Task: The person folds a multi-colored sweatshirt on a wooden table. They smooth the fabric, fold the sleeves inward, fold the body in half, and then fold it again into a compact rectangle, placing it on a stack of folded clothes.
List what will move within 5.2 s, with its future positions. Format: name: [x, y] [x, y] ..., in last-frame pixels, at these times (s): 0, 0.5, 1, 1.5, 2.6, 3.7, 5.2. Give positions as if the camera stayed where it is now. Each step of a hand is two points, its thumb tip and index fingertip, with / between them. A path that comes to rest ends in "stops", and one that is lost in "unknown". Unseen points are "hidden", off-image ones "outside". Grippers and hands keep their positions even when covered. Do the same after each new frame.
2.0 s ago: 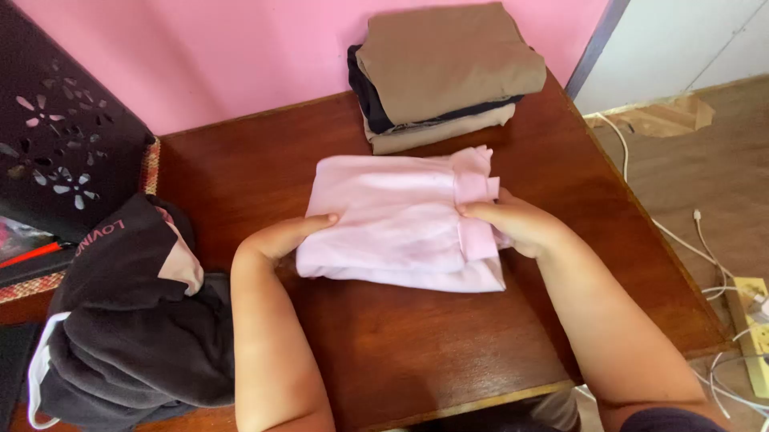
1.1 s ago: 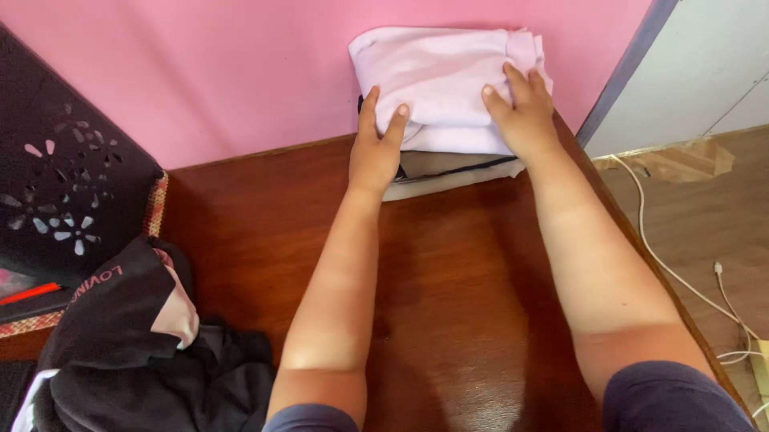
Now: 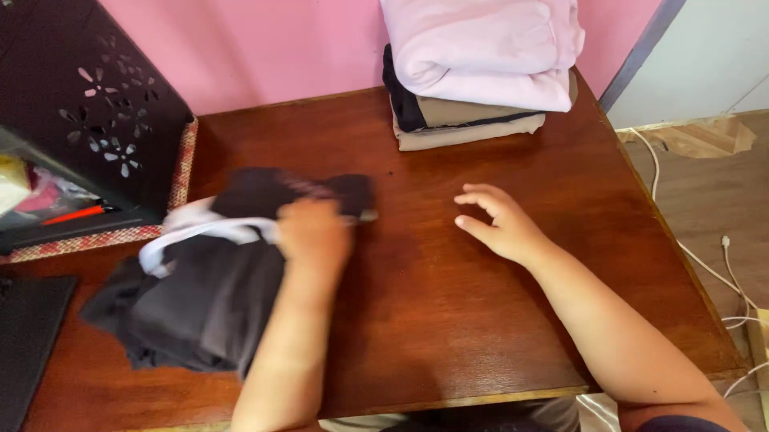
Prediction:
black, pink and white hoodie: [240, 258] [391, 247] [404, 232] [497, 195] [350, 200] [444, 215] [439, 219]
left hand: [332, 209]/[328, 220] [392, 204]/[387, 181] [312, 206]/[292, 191] [343, 224]/[318, 191] [165, 181]/[152, 161] [414, 269]/[405, 224] [339, 164]/[318, 147]
right hand: [459, 224]/[456, 202] [558, 177]/[554, 170] [538, 175]/[522, 156] [497, 209]/[504, 182] [476, 217]/[471, 197] [575, 178]/[560, 185] [514, 210]/[542, 217]

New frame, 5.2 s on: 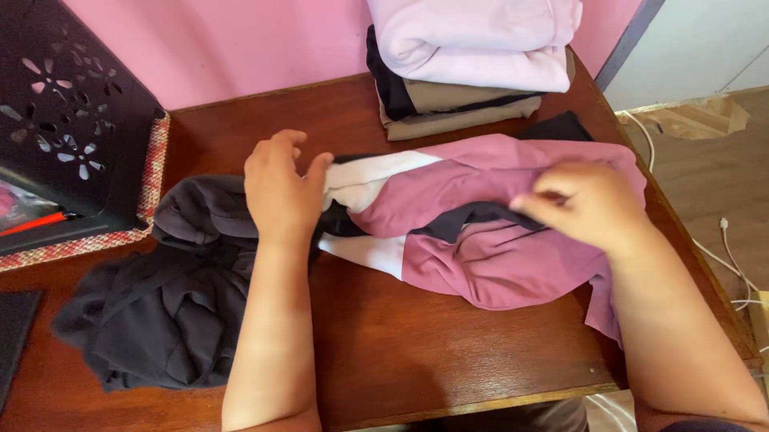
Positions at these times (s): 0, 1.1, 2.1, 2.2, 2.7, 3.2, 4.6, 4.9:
black, pink and white hoodie: [433, 216] [437, 257] [434, 214] [435, 214] [435, 204] [434, 189] [400, 179] [395, 176]
left hand: [324, 158]/[301, 139] [361, 175]/[324, 124] [336, 202]/[322, 152] [336, 206]/[323, 162] [378, 188]/[375, 182] [444, 229]/[431, 216] [452, 228]/[479, 220] [446, 207]/[440, 208]
right hand: [513, 204]/[541, 210] [503, 248]/[486, 208] [552, 180]/[557, 150] [528, 211]/[530, 175] [561, 148]/[557, 136] [490, 259]/[491, 219] [496, 201]/[488, 182] [452, 250]/[478, 187]

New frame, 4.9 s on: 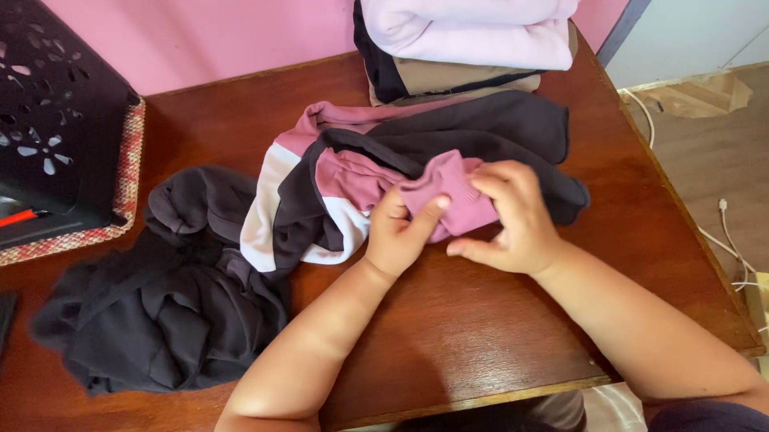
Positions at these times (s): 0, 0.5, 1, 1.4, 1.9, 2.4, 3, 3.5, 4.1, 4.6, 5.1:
left hand: [439, 202]/[433, 204] [443, 203]/[442, 198] [429, 194]/[423, 173] [433, 196]/[418, 185] [455, 216]/[445, 192] [448, 201]/[437, 190] [430, 194]/[432, 176] [460, 217]/[452, 197] [417, 180]/[407, 158] [425, 188]/[411, 184] [456, 206]/[435, 165]
right hand: [446, 247]/[471, 181] [481, 180]/[483, 184] [463, 212]/[473, 180] [468, 196]/[464, 186] [488, 178]/[492, 160] [475, 188]/[477, 178] [497, 167]/[496, 156] [502, 162]/[499, 156] [471, 196]/[470, 147] [512, 160]/[514, 132] [483, 188]/[512, 121]

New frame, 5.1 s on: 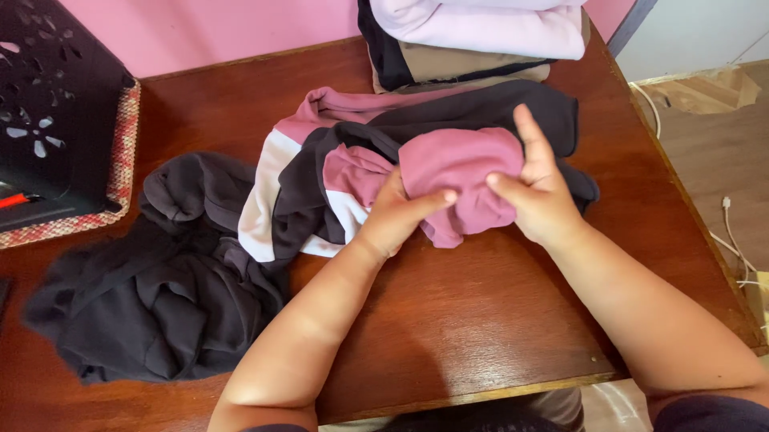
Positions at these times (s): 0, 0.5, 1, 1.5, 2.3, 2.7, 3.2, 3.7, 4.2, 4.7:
black, pink and white hoodie: [388, 160] [387, 158] [389, 147] [392, 147] [387, 155] [387, 155] [385, 151] [384, 152] [391, 140] [394, 165]
left hand: [462, 197]/[441, 155] [425, 176]/[424, 165] [414, 161]/[408, 163] [420, 163]/[395, 165] [439, 178]/[430, 174] [442, 182]/[425, 152] [421, 164]/[410, 145] [441, 180]/[413, 158] [429, 179]/[426, 158] [349, 188]/[367, 166]
right hand: [491, 180]/[523, 111] [526, 152]/[536, 123] [526, 140]/[516, 143] [520, 148]/[522, 148] [520, 148]/[520, 149] [487, 180]/[492, 161] [490, 161]/[488, 159] [468, 181]/[472, 174] [569, 142]/[539, 114] [583, 299]/[541, 298]

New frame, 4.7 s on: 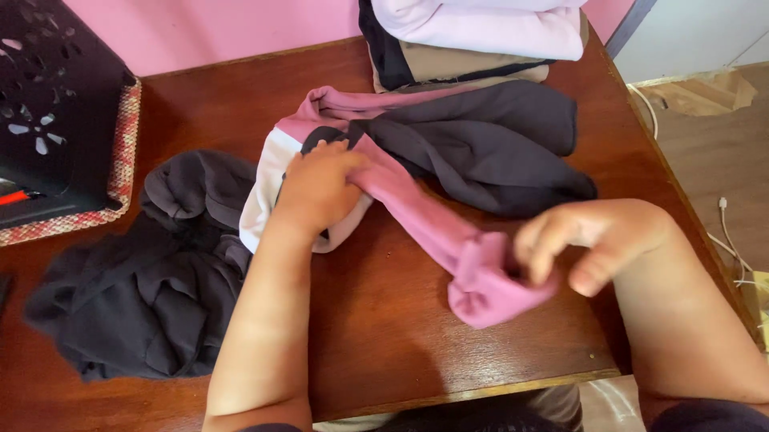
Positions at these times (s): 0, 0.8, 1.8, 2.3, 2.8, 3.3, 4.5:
black, pink and white hoodie: [396, 162] [403, 197] [420, 220] [421, 217] [422, 218] [429, 245] [429, 241]
left hand: [351, 186]/[370, 164] [323, 234]/[361, 246] [331, 193]/[317, 193] [320, 187]/[295, 168] [308, 152]/[272, 124] [334, 155]/[308, 156] [385, 183]/[364, 161]
right hand: [585, 293]/[544, 294] [613, 144]/[586, 115] [607, 211]/[592, 216] [526, 181]/[529, 138] [522, 192]/[522, 153] [517, 191]/[509, 179] [601, 121]/[624, 126]

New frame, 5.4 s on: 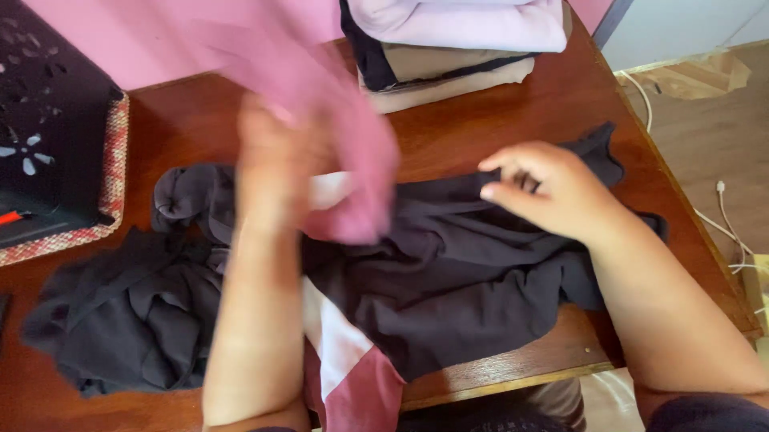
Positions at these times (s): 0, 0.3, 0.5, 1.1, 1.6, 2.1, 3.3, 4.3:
black, pink and white hoodie: [415, 256] [415, 241] [415, 241] [416, 239] [420, 223] [424, 230] [413, 219] [409, 214]
left hand: [328, 101]/[283, 79] [286, 137]/[244, 108] [311, 167]/[263, 149] [289, 170]/[283, 174] [320, 179]/[263, 128] [394, 391]/[403, 305] [314, 242]/[307, 203] [255, 211]/[274, 206]
right hand: [488, 190]/[484, 163] [549, 176]/[542, 150] [560, 151]/[563, 137] [555, 152]/[553, 132] [571, 152]/[582, 101] [576, 314]/[585, 284] [529, 191]/[532, 149] [560, 158]/[563, 161]

